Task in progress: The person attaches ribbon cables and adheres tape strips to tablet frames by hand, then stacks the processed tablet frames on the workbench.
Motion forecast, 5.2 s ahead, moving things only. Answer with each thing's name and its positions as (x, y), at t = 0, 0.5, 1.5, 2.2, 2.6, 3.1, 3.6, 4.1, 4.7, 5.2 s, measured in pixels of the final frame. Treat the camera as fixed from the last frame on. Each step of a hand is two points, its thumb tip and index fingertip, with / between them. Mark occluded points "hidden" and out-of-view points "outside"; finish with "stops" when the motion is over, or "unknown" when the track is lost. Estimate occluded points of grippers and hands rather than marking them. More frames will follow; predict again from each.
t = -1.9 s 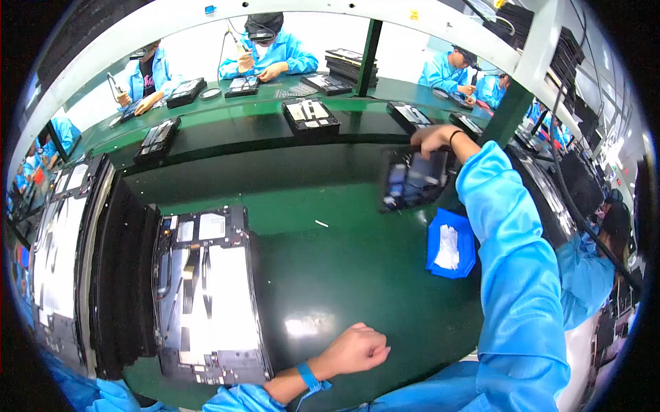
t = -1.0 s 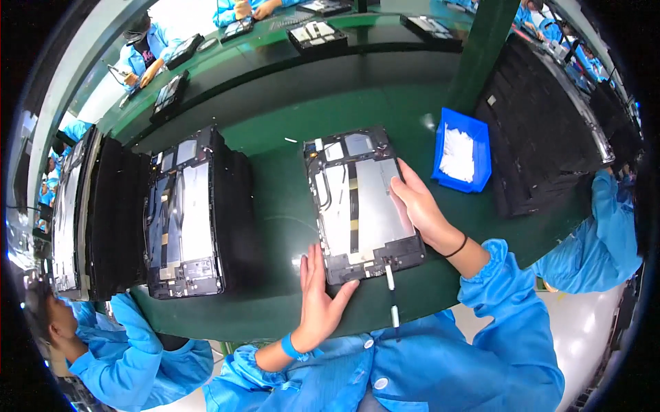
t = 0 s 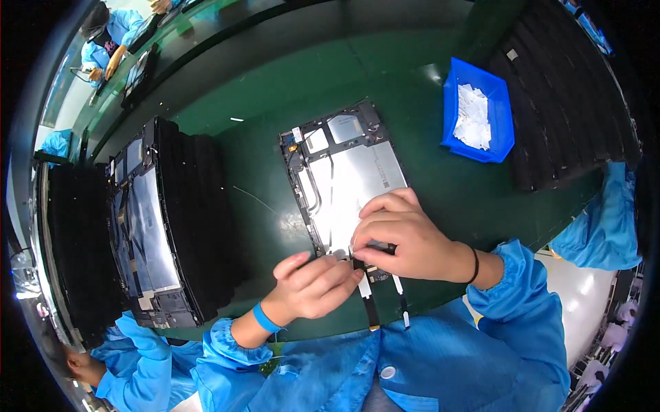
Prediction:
narrow black ribbon cable: (401, 299) (401, 299) (401, 299) (413, 280) (406, 292) (371, 210) (368, 204) (372, 202) (374, 210) (367, 204)
left hand: (344, 274)/(355, 273) (350, 217)/(345, 211) (350, 237)/(359, 232) (379, 262)/(391, 255) (379, 256)/(386, 258) (372, 208)/(365, 210) (372, 211)/(359, 212) (372, 212)/(357, 213) (369, 215)/(361, 208) (374, 211)/(347, 163)
right hand: (363, 260)/(362, 249) (482, 122)/(483, 101) (404, 282)/(381, 279) (403, 259)/(380, 244) (449, 161)/(439, 155) (405, 249)/(403, 242) (398, 255)/(394, 250) stops

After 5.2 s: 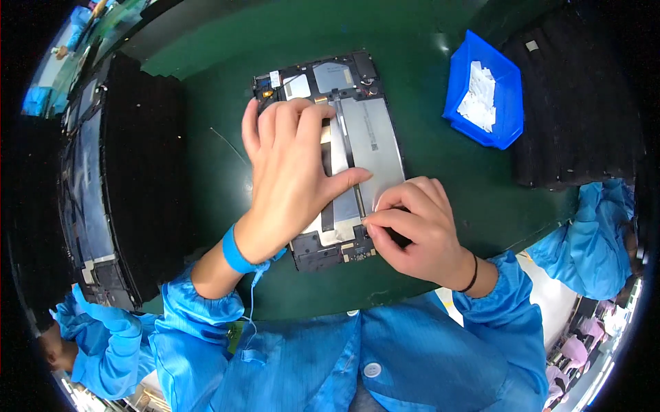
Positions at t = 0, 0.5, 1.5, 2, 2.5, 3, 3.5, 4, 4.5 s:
black tablet frame with silver panel: (332, 162) (336, 158) (333, 138) (351, 102) (84, 202) stops
narrow black ribbon cable: (352, 168) (68, 199) stops
left hand: (356, 178)/(332, 118) (292, 219)/(250, 172) (292, 188)/(270, 126) (257, 167)/(252, 128) (330, 181)/(332, 163) (311, 190)/(306, 160) (387, 259)/(363, 238) (380, 263)/(359, 243) (377, 263)/(356, 243)
right hand: (378, 230)/(378, 225) (386, 167)/(403, 123) (407, 153)/(415, 96) (428, 121)/(424, 69) (82, 177)/(109, 85) (260, 207)/(223, 167) (346, 234)/(310, 204) (345, 238)/(309, 206) unknown

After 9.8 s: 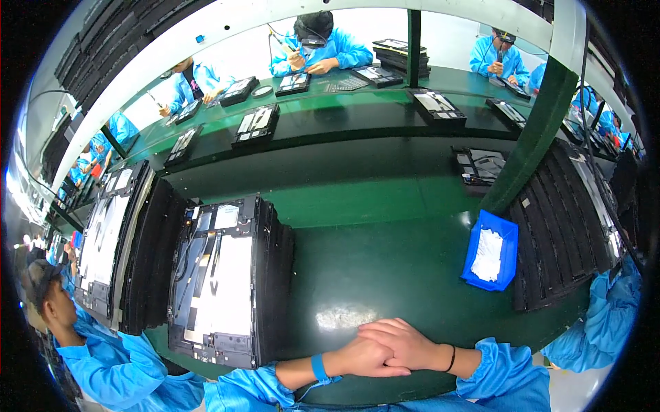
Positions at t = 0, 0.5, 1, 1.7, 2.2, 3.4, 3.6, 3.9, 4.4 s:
black tablet frame with silver panel: (481, 166) (481, 166) (481, 166) (481, 166) (481, 166) (481, 166) (427, 168) (417, 176) (419, 183)
left hand: (406, 376)/(388, 365) (405, 376)/(389, 364) (404, 376)/(388, 364) (404, 376)/(388, 364) (405, 377)/(386, 365) (407, 360)/(401, 355) (410, 360)/(405, 355) (409, 360)/(403, 356) (410, 354)/(404, 351)

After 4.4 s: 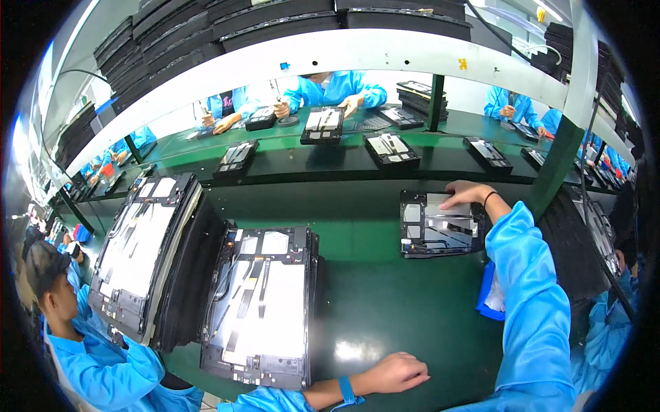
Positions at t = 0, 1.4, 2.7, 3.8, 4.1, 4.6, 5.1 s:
black tablet frame with silver panel: (441, 224) (420, 344) (409, 339) stops
narrow black ribbon cable: hidden (423, 335) (423, 335) (423, 335) (423, 335) (423, 335) (423, 369)
left hand: (427, 378)/(421, 376) (410, 358)/(409, 342) (396, 396)/(403, 395) (410, 348)/(404, 345) (409, 347)/(405, 343) (407, 343)/(405, 331) (415, 380)/(425, 375)
right hand: (441, 209)/(448, 196) (440, 344)/(436, 332) (408, 374)/(414, 371) (419, 399)/(410, 382) (416, 395)/(408, 372) (425, 366)/(429, 349) (425, 372)/(426, 365)

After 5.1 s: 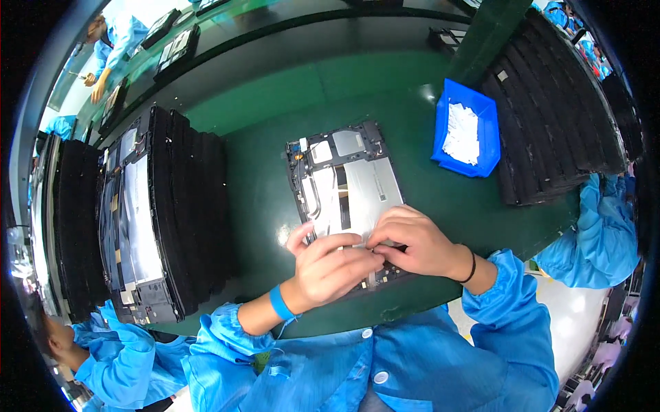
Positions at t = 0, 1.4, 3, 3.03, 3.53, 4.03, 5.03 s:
black tablet frame with silver panel: (348, 204) (348, 204) (348, 204) (348, 204) (348, 204) (351, 204) (156, 221)
narrow black ribbon cable: (371, 252) (370, 220) (370, 218) (367, 211) (365, 210) (109, 228) (109, 228)
left hand: (366, 267)/(375, 260) (367, 220)/(361, 220) (367, 223)/(361, 209) (367, 224)/(361, 204) (365, 224)/(347, 167) (308, 217)/(295, 186) (315, 205)/(314, 186)
right hand: (377, 254)/(375, 245) (446, 175)/(448, 165) (389, 265)/(386, 259) (389, 264)/(386, 259) (387, 264)/(386, 258) (392, 221)/(406, 176) (158, 253)/(150, 151)

